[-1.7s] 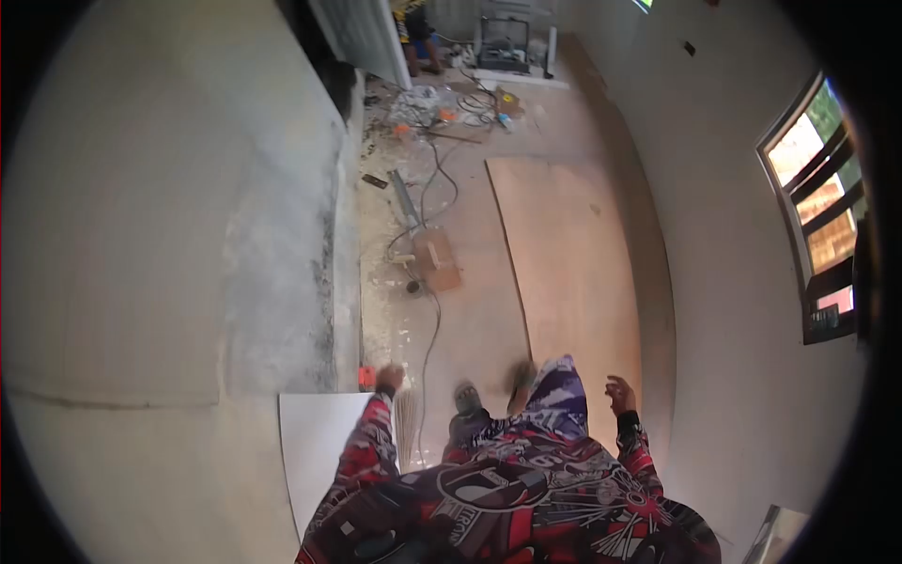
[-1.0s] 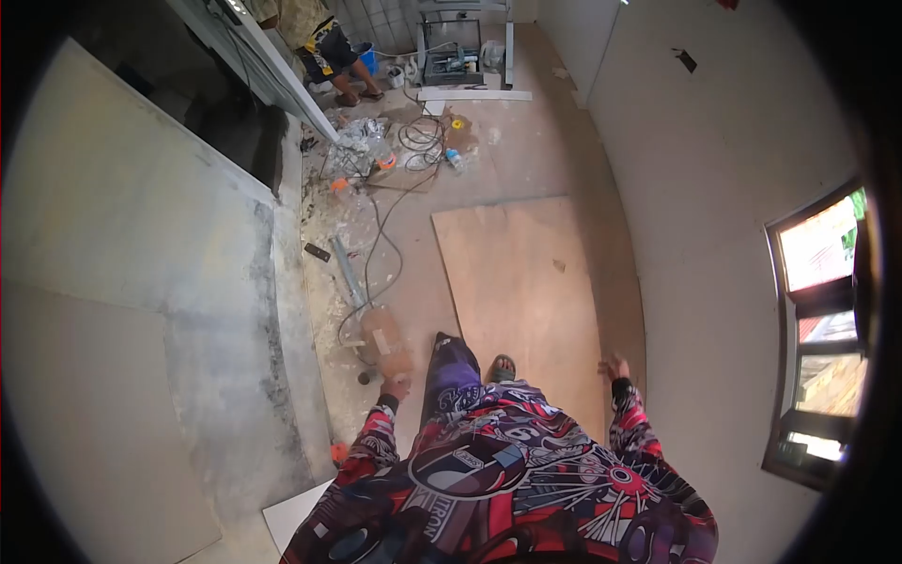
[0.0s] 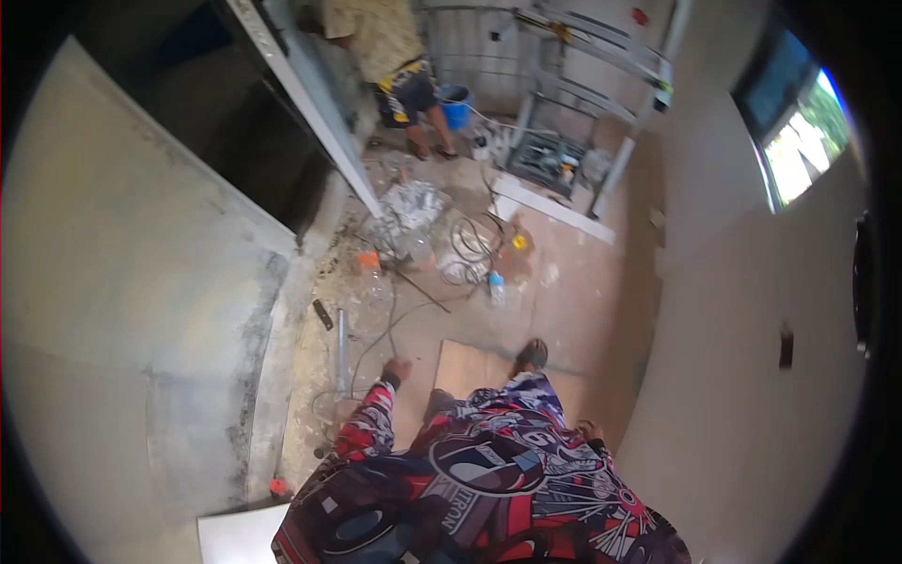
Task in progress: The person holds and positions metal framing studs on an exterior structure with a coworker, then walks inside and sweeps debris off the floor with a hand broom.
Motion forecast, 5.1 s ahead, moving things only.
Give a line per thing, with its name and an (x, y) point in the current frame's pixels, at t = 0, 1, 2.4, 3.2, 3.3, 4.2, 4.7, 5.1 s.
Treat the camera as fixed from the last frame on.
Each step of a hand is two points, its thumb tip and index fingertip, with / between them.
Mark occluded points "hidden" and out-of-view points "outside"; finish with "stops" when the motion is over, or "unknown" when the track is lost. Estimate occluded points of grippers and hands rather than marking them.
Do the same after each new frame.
left hand: (413, 365)/(409, 366) (465, 339)/(466, 342) (495, 274)/(491, 271) (479, 289)/(479, 292) (478, 283)/(479, 286) (486, 258)/(486, 262) (536, 227)/(537, 230) (551, 242)/(553, 245)
right hand: (582, 426)/(580, 421) (623, 312)/(619, 310) (608, 218)/(604, 220) (604, 219)/(600, 223) (604, 218)/(599, 217) (618, 232)/(615, 234) (564, 180)/(567, 187) (560, 179)/(559, 182)

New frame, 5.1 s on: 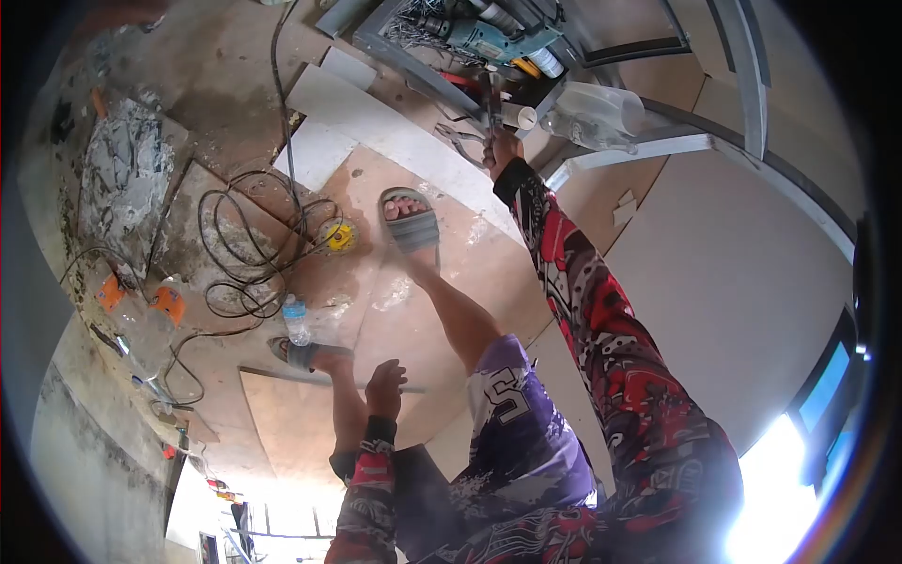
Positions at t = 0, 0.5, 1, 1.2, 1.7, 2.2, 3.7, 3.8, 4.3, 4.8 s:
dark long-handled hand tool: (493, 107) (477, 72) hidden hidden hidden hidden hidden hidden hidden hidden
left hand: (394, 370)/(399, 362) (394, 360)/(395, 351) (392, 366)/(396, 359) (392, 370)/(396, 363) (346, 426)/(321, 397) outside unknown
right hand: (493, 123)/(486, 132) (500, 107)/(501, 101) (481, 63)/(481, 53) (496, 54)/(497, 35) (465, 352)/(448, 339) outside (562, 191)/(555, 191) (553, 168)/(553, 164) (542, 103)/(540, 86) (554, 154)/(538, 145)

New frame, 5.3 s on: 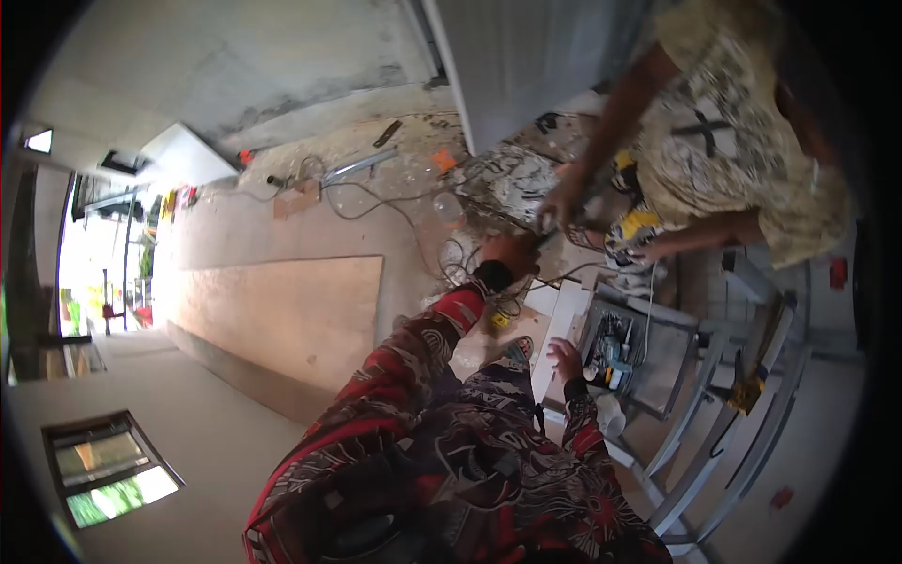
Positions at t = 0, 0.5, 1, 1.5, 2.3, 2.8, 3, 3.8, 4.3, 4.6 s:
claw hammer: (538, 237) (421, 343) (284, 253) (248, 182) (222, 182) (241, 179) (249, 186) stops
left hand: (537, 268)/(536, 245) (361, 322)/(365, 316) (245, 275)/(260, 275) (228, 189)/(228, 200) (215, 185)/(215, 189) (234, 182)/(232, 185) (243, 188)/(241, 189) (243, 194)/(243, 190) (249, 178)/(252, 174) (257, 171)/(261, 167)
right hand: (555, 345)/(551, 342) (368, 324)/(363, 350) (251, 267)/(254, 268) (231, 191)/(236, 191) (215, 175)/(223, 174) (248, 165)/(250, 163) (257, 154)/(257, 148) (270, 175)/(268, 172) (266, 187)/(266, 175) (259, 178)/(261, 165)

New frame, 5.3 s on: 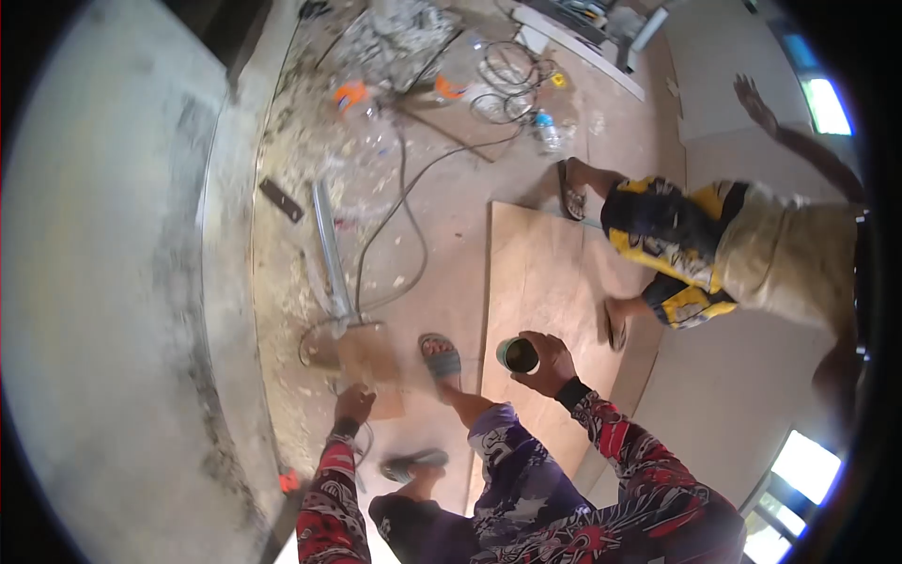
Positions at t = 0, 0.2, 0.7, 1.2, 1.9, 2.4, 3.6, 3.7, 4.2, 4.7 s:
green cup: (517, 354) (544, 310) (602, 142) (592, 31) (570, 33) hidden hidden hidden hidden hidden
left hand: (376, 392)/(367, 383) (418, 345)/(409, 322) (539, 165)/(525, 158) (571, 69)/(557, 70) (618, 74)/(607, 78) (635, 112)/(623, 116) (437, 470)/(430, 470) (424, 476)/(417, 476) (351, 511)/(339, 517) (357, 528)/(353, 524)
right hand: (517, 368)/(524, 328) (548, 326)/(561, 278) (606, 135)/(615, 106) (591, 26)/(596, 12) (564, 32)/(579, 23) (593, 57)/(591, 47) (338, 341)/(325, 338) (327, 338)/(313, 335) (347, 276)/(325, 277) (335, 281)/(311, 291)

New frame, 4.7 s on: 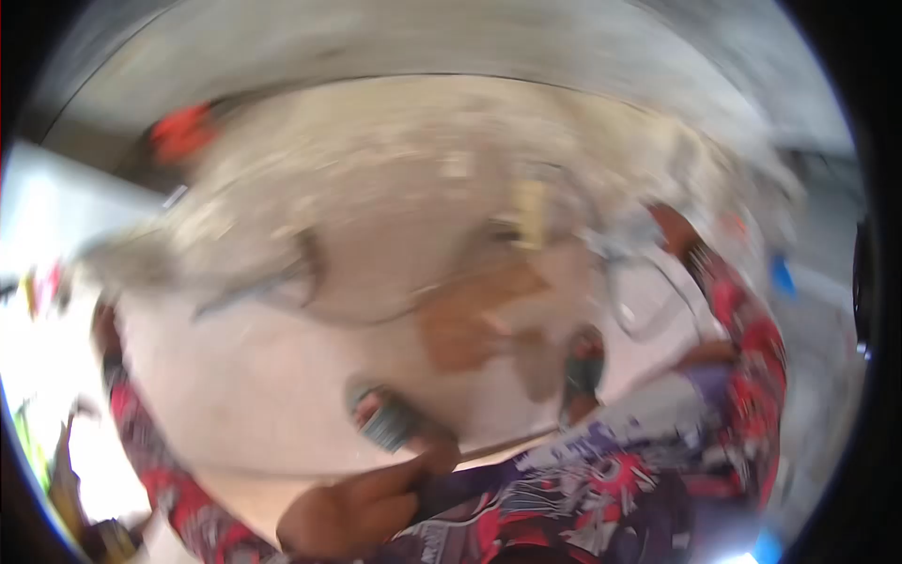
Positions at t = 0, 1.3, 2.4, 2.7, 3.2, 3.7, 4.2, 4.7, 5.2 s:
stick hand broom: (124, 265) (108, 347) (92, 402) (119, 388) (172, 320) (185, 300) (142, 357) (54, 365) (337, 435)
cream power strip with cord: (530, 211) (530, 211) (530, 211) (530, 211) (530, 211) (530, 211) (530, 211) (513, 207) (529, 335)
white panel: (70, 204) (65, 228) (31, 282) (43, 298) hidden hidden hidden hidden hidden
left hand: (110, 306)/(113, 296) (124, 313)/(122, 319) (110, 338)/(94, 352) (139, 338)/(129, 331) (126, 360)/(108, 322) (132, 343)/(124, 302) (90, 409)/(78, 374) unknown

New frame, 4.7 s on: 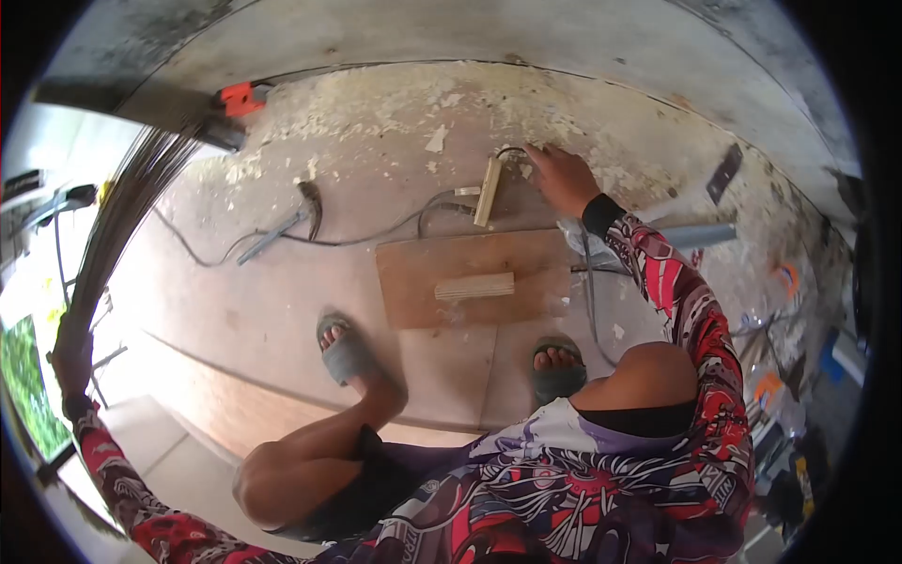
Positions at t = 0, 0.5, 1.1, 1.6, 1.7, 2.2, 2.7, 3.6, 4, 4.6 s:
stick hand broom: (110, 247) (198, 291) (400, 221) (489, 264) (421, 270) (615, 275) (601, 263) (577, 263) (619, 249) (727, 324)
cream power strip with cord: (488, 192) (446, 312) (449, 353) stops
short metal channel: (679, 240) (679, 240) (679, 240) (679, 240) (679, 240) (679, 240) (679, 240) (754, 245) (768, 251) (769, 318)
dark flat metal plate: (724, 172) (724, 172) (724, 172) (729, 170) (730, 167) (726, 168) (749, 181) (761, 208) (753, 213) hidden
left hand: (81, 336)/(67, 313) (209, 338)/(199, 324) (418, 259)/(401, 235) (484, 325)/(464, 280) (441, 307)/(417, 278) (594, 337)/(584, 303) (592, 328)/(585, 298) (581, 336)/(551, 300) (610, 328)/(592, 291) (700, 363)/(704, 320)
right hand: (535, 176)/(530, 145) (477, 385)/(474, 373) (610, 280)/(610, 265) (712, 175)/(730, 169) (709, 174)/(725, 172) (717, 161)/(740, 164) (739, 186)/(755, 177) (737, 232)/(742, 217) (752, 259)/(762, 249) (687, 364)/(699, 350)

